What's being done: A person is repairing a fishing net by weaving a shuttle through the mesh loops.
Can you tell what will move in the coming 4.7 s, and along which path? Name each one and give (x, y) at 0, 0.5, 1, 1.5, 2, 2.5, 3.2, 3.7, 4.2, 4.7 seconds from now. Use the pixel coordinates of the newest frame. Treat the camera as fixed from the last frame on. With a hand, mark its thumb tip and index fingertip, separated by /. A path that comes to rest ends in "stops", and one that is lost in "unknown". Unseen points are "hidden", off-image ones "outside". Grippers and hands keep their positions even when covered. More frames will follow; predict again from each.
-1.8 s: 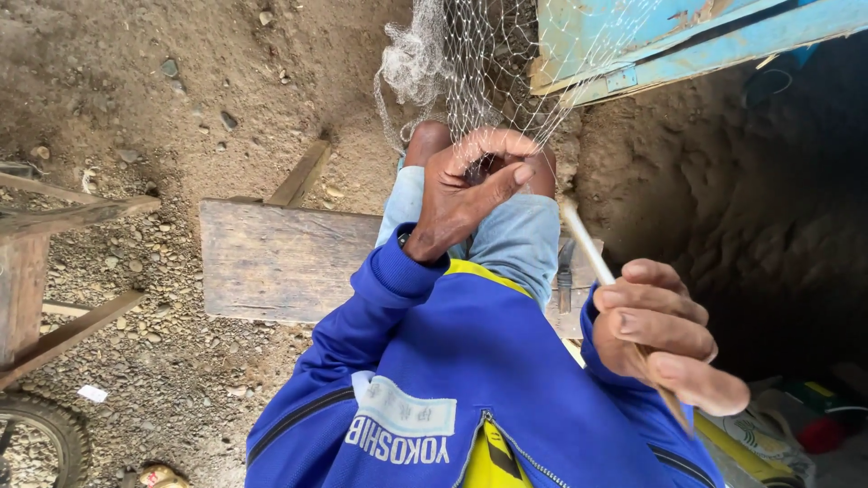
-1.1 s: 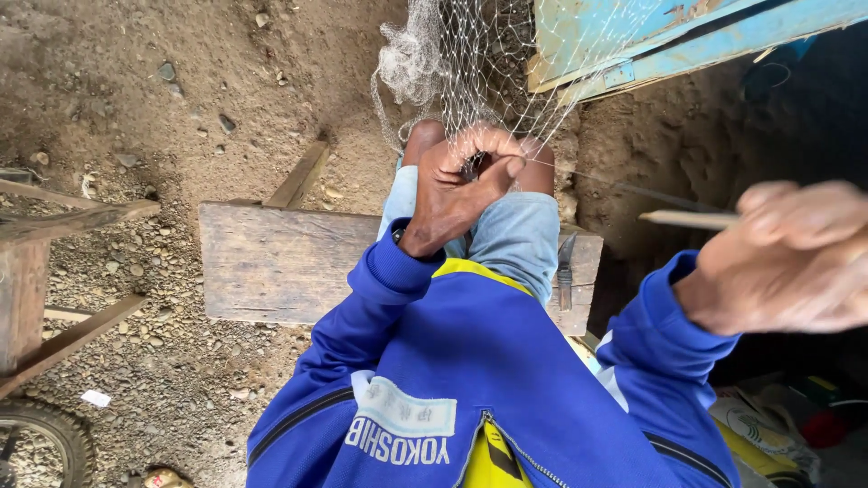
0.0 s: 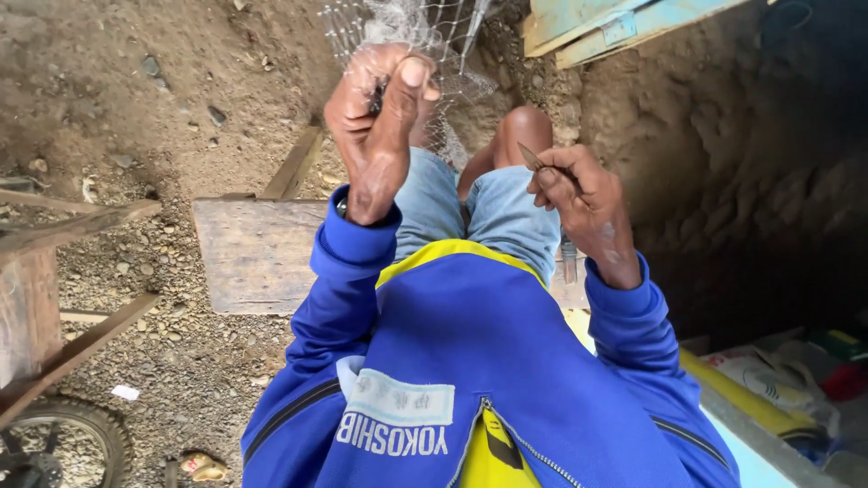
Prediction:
white fishing net: (414, 30) (420, 33) (451, 33) (446, 43) (456, 54) (429, 50) (438, 42) (395, 14) stops
wooden netting shuttle: (545, 171) (555, 172) (528, 171) (527, 158) (534, 160) (550, 173) (569, 173) (742, 133) (669, 36) outside
left hand: (415, 69)/(424, 70) (424, 77)/(434, 81) (460, 104)/(465, 102) (456, 112)/(463, 107) (481, 120)/(489, 126) (434, 110)/(442, 116) (447, 112)/(459, 113) (400, 106)/(413, 106) (407, 113)/(421, 109) (416, 123)/(437, 127)
right hand: (547, 172)/(538, 168) (537, 166)/(546, 167) (516, 164)/(526, 171) (516, 153)/(525, 160) (526, 156)/(529, 165) (540, 170)/(536, 165) (567, 176)/(554, 162) (767, 140)/(773, 122) (638, 50)/(635, 43) outside

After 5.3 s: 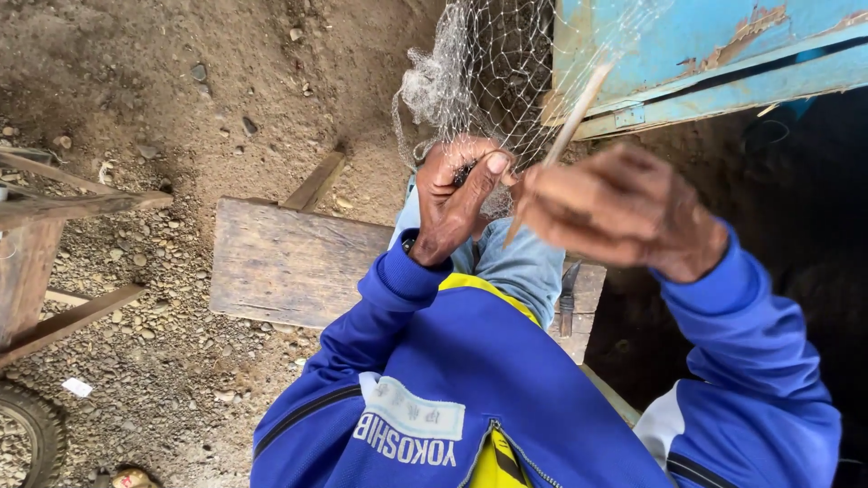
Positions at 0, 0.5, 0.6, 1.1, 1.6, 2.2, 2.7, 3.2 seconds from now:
white fishing net: (486, 79) (487, 87) (495, 93) (520, 113) (534, 115) (534, 117) (536, 119) (515, 100)
wooden netting shuttle: (559, 146) (819, 353) (687, 338) (572, 310) (574, 314) (542, 327) (491, 370) (549, 303)
left hand: (501, 159)/(511, 172) (496, 159)/(507, 168) (502, 158)/(516, 181) (535, 183)/(542, 184) (562, 191)/(563, 176) (559, 198)/(561, 191) (559, 206)/(561, 203) (540, 179)/(538, 185)
right hand: (535, 210)/(531, 217) (740, 372)/(794, 348) (684, 336)/(668, 320) (552, 310)/(546, 292) (553, 315)/(547, 296) (529, 328)/(519, 311) (475, 377)/(456, 354) (540, 313)/(518, 294)

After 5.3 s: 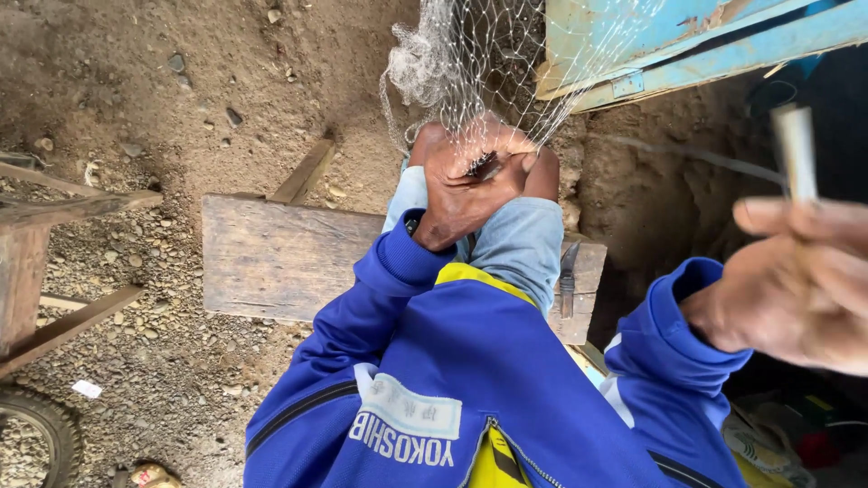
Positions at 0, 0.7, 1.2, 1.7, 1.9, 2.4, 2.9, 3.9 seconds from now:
white fishing net: (486, 70) (486, 71) (483, 67) (487, 69) (488, 69) (495, 82) (502, 96) (488, 85)
wooden netting shuttle: (800, 183) (645, 102) (575, 238) (577, 379) (499, 328) (502, 310) (486, 304) (564, 284)
left hand: (531, 147)/(533, 156) (538, 156)/(534, 155) (493, 134)/(502, 156) (524, 140)/(520, 154) (519, 140)/(524, 151) (524, 166)/(528, 155) (530, 178)/(530, 171) (519, 145)/(521, 144)
right hand: (838, 291)/(803, 234) (599, 128)/(586, 128) (570, 289)/(556, 278) (570, 402)/(557, 394) (494, 335)/(485, 333) (493, 302)/(484, 300) (476, 290)/(466, 289) (548, 290)/(539, 282)

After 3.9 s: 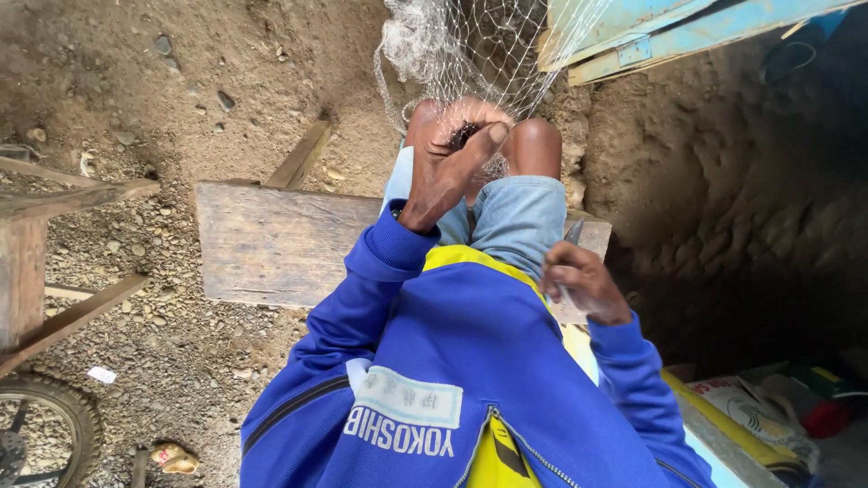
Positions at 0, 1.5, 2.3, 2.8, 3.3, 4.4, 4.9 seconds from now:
white fishing net: (477, 54) (473, 51) (477, 48) (468, 46) (466, 46) (461, 29) (474, 43)
wooden netting shuttle: (567, 264) (632, 161) (594, 115) (583, 104) (585, 98) (583, 342) (503, 317)
left hand: (512, 120)/(515, 119) (516, 146)/(506, 147) (528, 150)/(521, 150) (513, 146)/(507, 143) (516, 149)/(512, 146) (510, 115)/(509, 118) (517, 113)/(516, 134)
right hand: (551, 271)/(541, 262) (587, 111)/(636, 152) (570, 129)/(566, 126) (566, 111)/(563, 107) (561, 110)/(556, 103) (624, 340)/(611, 335) (485, 308)/(475, 314)

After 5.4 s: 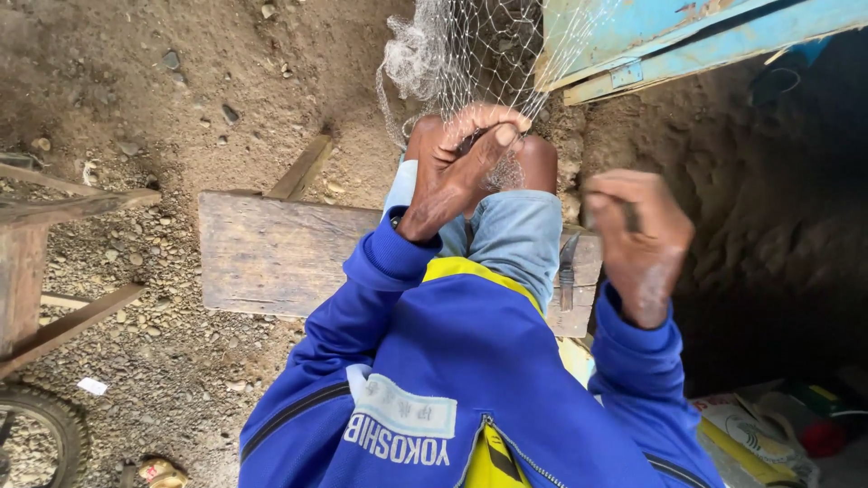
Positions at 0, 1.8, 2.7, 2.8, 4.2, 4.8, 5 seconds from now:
white fishing net: (481, 60) (483, 67) (472, 71) (471, 71) (485, 79) (472, 74) (469, 73)
wooden netting shuttle: (627, 210) hidden (569, 163) (564, 163) (579, 182) (606, 146) (602, 141)
left hand: (511, 127)/(524, 123) (532, 157)/(527, 139) (505, 149)/(516, 132) (502, 149)/(513, 130) (544, 185)/(532, 152) (515, 156)/(517, 151) (514, 151)/(517, 151)
right hand: (594, 190)/(595, 186) outside (551, 160)/(550, 151) (547, 162)/(547, 153) (547, 176)/(553, 185) (582, 134)/(578, 137) (577, 127)/(572, 134)

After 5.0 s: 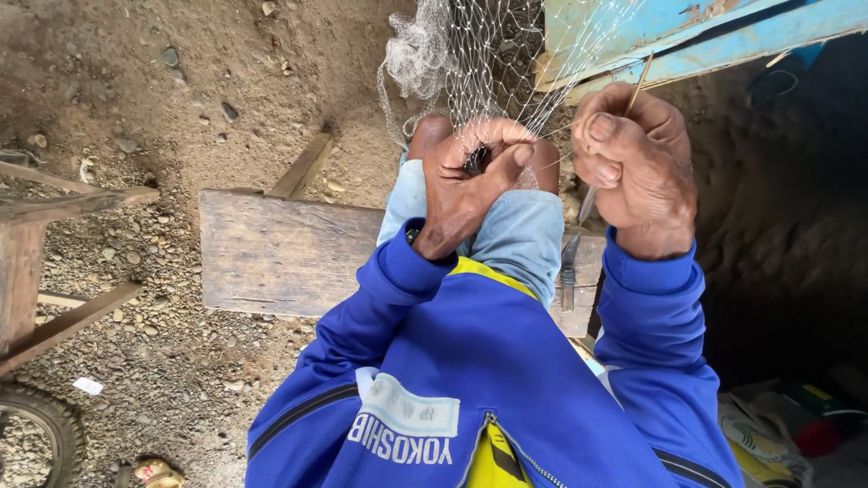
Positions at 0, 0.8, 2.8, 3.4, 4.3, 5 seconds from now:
white fishing net: (483, 68) (483, 62) (478, 58) (500, 54) (489, 58) (485, 57)
wooden netting shuttle: (616, 138) (618, 130) hidden (435, 311) (578, 165) (651, 364)
left hand: (527, 147)/(529, 147) (526, 140)/(525, 147) (517, 131)/(523, 134) (545, 174)/(533, 146) (523, 143)/(535, 150) (529, 150)/(538, 135)
right hand: (591, 124)/(586, 131) (573, 134)/(564, 133) unknown

